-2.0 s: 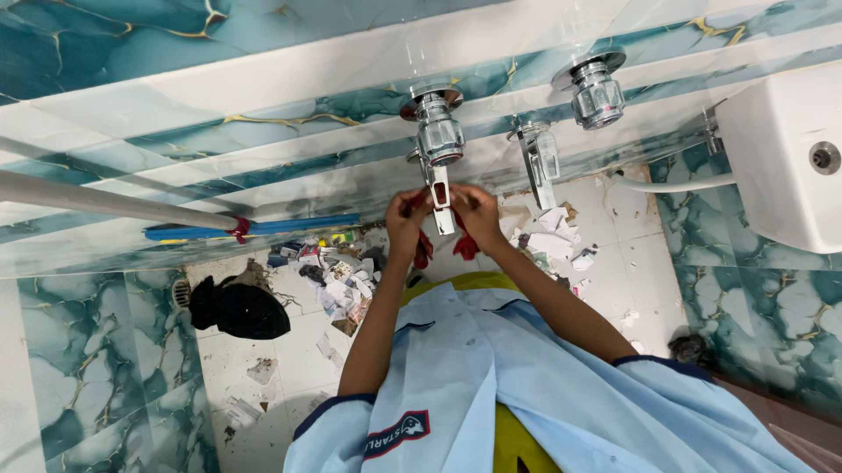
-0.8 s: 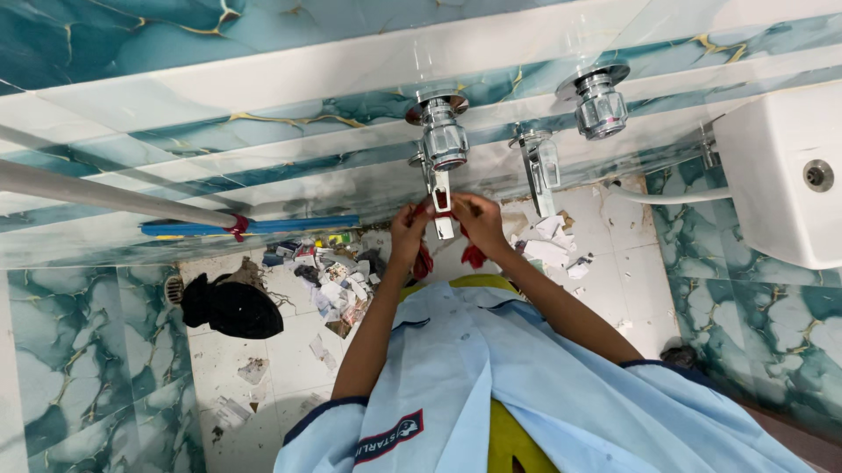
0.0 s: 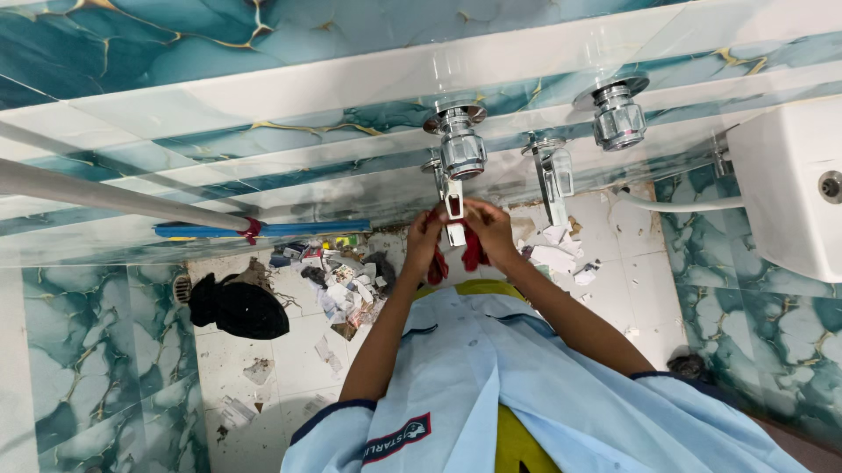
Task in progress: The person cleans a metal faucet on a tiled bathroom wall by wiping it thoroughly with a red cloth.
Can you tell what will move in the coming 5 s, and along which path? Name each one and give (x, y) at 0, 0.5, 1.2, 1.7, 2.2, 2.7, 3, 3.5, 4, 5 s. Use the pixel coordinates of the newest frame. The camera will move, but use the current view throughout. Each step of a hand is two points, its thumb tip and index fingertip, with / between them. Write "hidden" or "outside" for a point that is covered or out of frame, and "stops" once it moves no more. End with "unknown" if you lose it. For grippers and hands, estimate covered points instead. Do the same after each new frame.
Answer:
red cloth: (454, 214) (450, 206) (453, 227) (450, 220) (452, 205) (449, 205) (453, 223) (455, 241) (453, 201) (445, 185)
left hand: (443, 216)/(444, 218) (439, 205)/(437, 212) (447, 228)/(438, 235) (444, 218)/(436, 223) (443, 212)/(437, 216) (439, 207)/(434, 216) (446, 225)/(441, 233) (447, 241)/(439, 248) (441, 201)/(436, 220) (432, 179)/(432, 197)
right hand: (464, 213)/(460, 205) (460, 203)/(457, 194) (465, 230)/(461, 220) (463, 215)/(460, 205) (463, 210)/(460, 198) (459, 207)/(457, 194) (463, 224)/(462, 210) (475, 246)/(471, 232) (462, 197)/(459, 186) (453, 176)/(449, 169)

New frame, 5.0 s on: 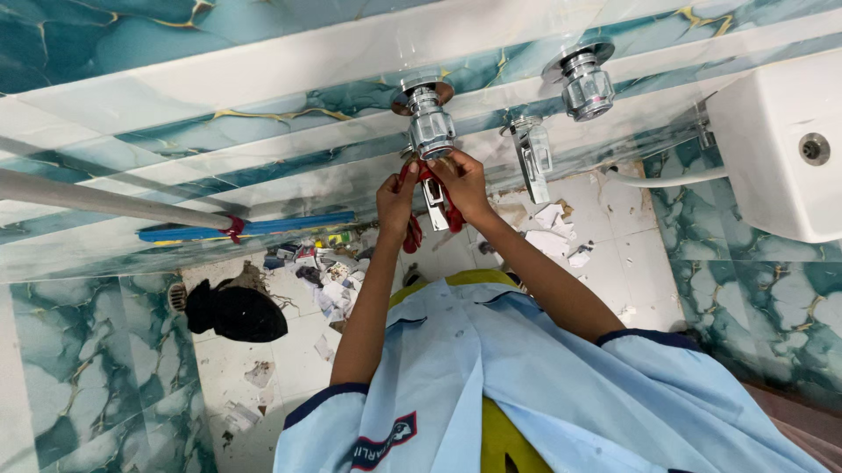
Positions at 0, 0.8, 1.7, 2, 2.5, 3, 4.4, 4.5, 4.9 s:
red cloth: (426, 172) (442, 228) (453, 238) (530, 203) (539, 133) (540, 143) (532, 163) (540, 186) (537, 164)
left hand: (413, 167)/(415, 186) (432, 228)/(434, 233) (441, 243)/(425, 250) (523, 216)/(499, 222) (539, 131)/(523, 155) (536, 134)/(532, 152) (527, 172)/(525, 178) (532, 176)/(528, 185) (538, 168)/(527, 176)
right hand: (432, 162)/(428, 156) (450, 226)/(447, 214) (460, 236)/(455, 225) (548, 202)/(538, 188) (553, 126)/(549, 129) (547, 136)/(541, 139) (552, 163)/(545, 155) (555, 172)/(546, 165) (553, 162)/(544, 155)

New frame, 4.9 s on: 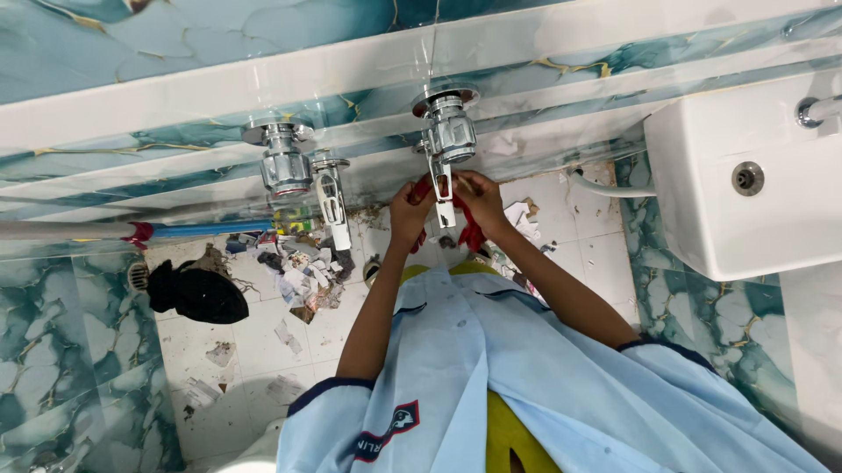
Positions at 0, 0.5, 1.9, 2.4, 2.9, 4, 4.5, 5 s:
red cloth: (439, 185) (442, 201) (440, 209) (446, 221) (443, 224) (444, 202) (439, 169) (441, 180)
left hand: (437, 190)/(429, 197) (435, 194)/(431, 200) (437, 207)/(436, 208) (440, 217)/(439, 216) (441, 220)/(439, 221) (438, 203)/(426, 214) (426, 167)/(426, 185) (432, 176)/(432, 190)
right hand: (454, 184)/(449, 175) (454, 193)/(451, 183) (456, 204)/(451, 193) (457, 214)/(452, 202) (456, 218)/(454, 207) (461, 202)/(460, 182) (444, 162)/(443, 160) (448, 175)/(445, 169)

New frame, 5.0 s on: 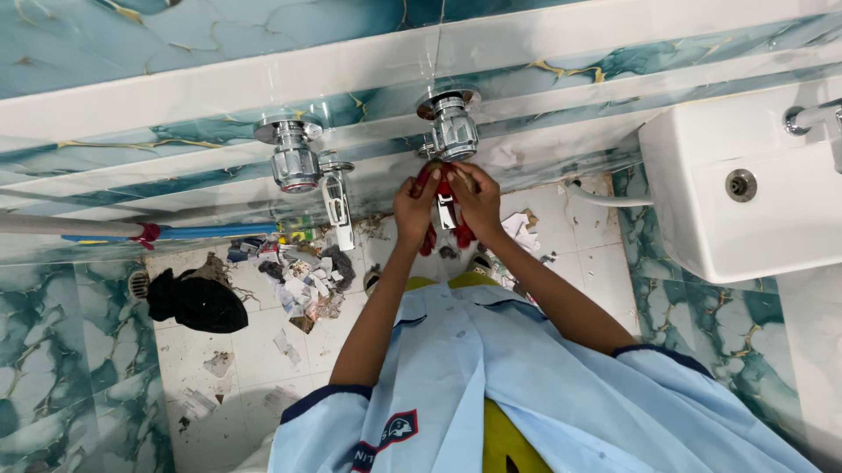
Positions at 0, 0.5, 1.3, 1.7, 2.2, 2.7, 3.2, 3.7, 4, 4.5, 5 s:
red cloth: (443, 181) (444, 191) (441, 188) (441, 186) (444, 209) (447, 224) (449, 233) (443, 196) (442, 183) (443, 199) (442, 217)
left hand: (436, 177)/(435, 192) (439, 187)/(437, 198) (435, 190)/(431, 198) (434, 194)/(424, 194) (438, 200)/(434, 203) (442, 222)/(442, 221) (447, 228)/(447, 227) (441, 191)/(438, 199) (437, 175)/(430, 195) (437, 194)/(427, 197) (439, 207)/(432, 213)
right hand: (451, 176)/(448, 171) (453, 188)/(452, 177) (454, 191)/(452, 181) (452, 190)/(450, 181) (455, 202)/(454, 193) (456, 221)/(456, 209) (460, 228)/(458, 216) (454, 187)/(452, 174) (449, 173)/(448, 168) (453, 192)/(451, 181) (451, 206)/(451, 195)

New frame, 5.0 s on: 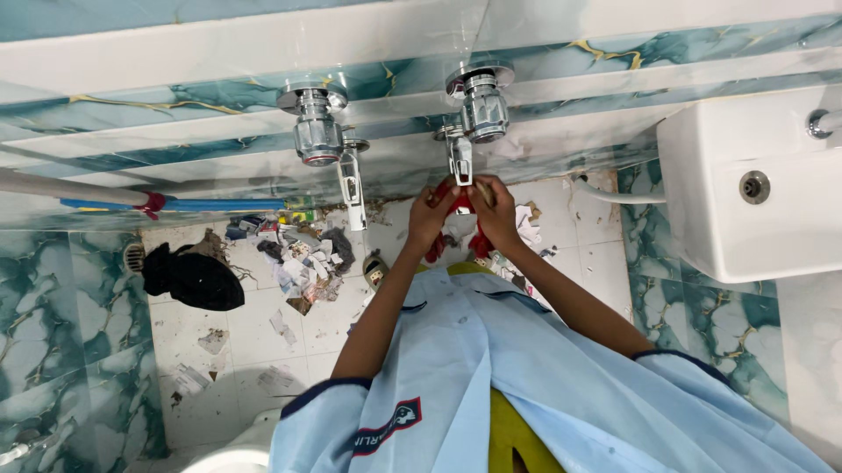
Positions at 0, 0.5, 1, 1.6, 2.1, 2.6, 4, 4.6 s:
red cloth: (459, 201) (357, 196) (346, 174) (343, 189) (336, 196) (337, 187) (354, 225) (351, 193)
left hand: (456, 191)/(448, 196) (356, 194)/(337, 205) (342, 169)/(337, 180) (341, 187)/(341, 189) (334, 195)/(329, 200) (326, 180)/(325, 168) (339, 216)/(339, 213) (333, 191)/(332, 198)
right hand: (470, 190)/(470, 179) (377, 193)/(365, 175) (361, 163)/(352, 155) (360, 194)/(348, 178) (349, 194)/(338, 177) (351, 185)/(346, 172) (365, 216)/(364, 206) (360, 192)/(358, 182)

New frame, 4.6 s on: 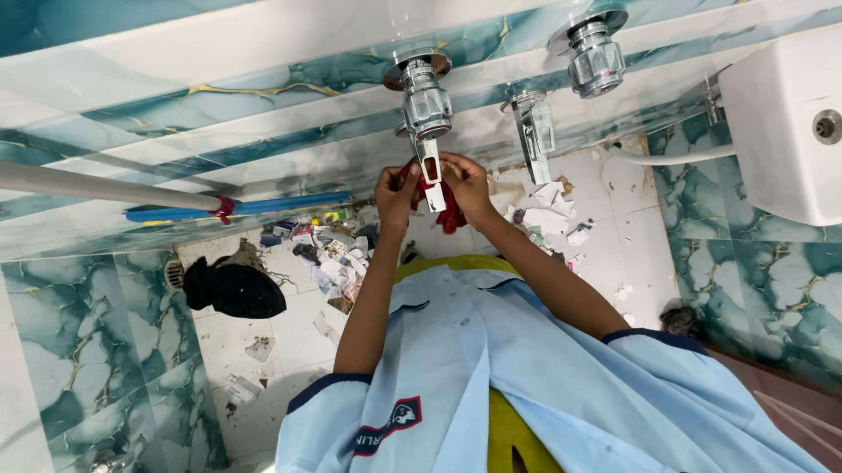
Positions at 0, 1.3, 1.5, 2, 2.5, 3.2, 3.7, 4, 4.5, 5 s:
red cloth: (432, 173) (428, 167) (426, 158) (433, 189) (433, 201) (424, 94) (427, 100) (420, 94) (425, 96) (418, 99)
left hand: (415, 173)/(412, 181) (420, 154)/(401, 160) (420, 148)/(404, 157) (421, 181)/(411, 189) (424, 188)/(420, 192) (406, 113)/(396, 88) (392, 148)/(386, 107) (400, 165)/(390, 144) (407, 173)/(393, 146) (395, 176)/(385, 152)
right hand: (442, 171)/(436, 162) (437, 150)/(434, 149) (438, 153)/(433, 143) (443, 182)/(439, 169) (443, 190)/(438, 180) (451, 127)/(440, 130) (456, 155)/(445, 131) (475, 109)/(461, 87) (472, 112)/(456, 87) (469, 115)/(457, 94)

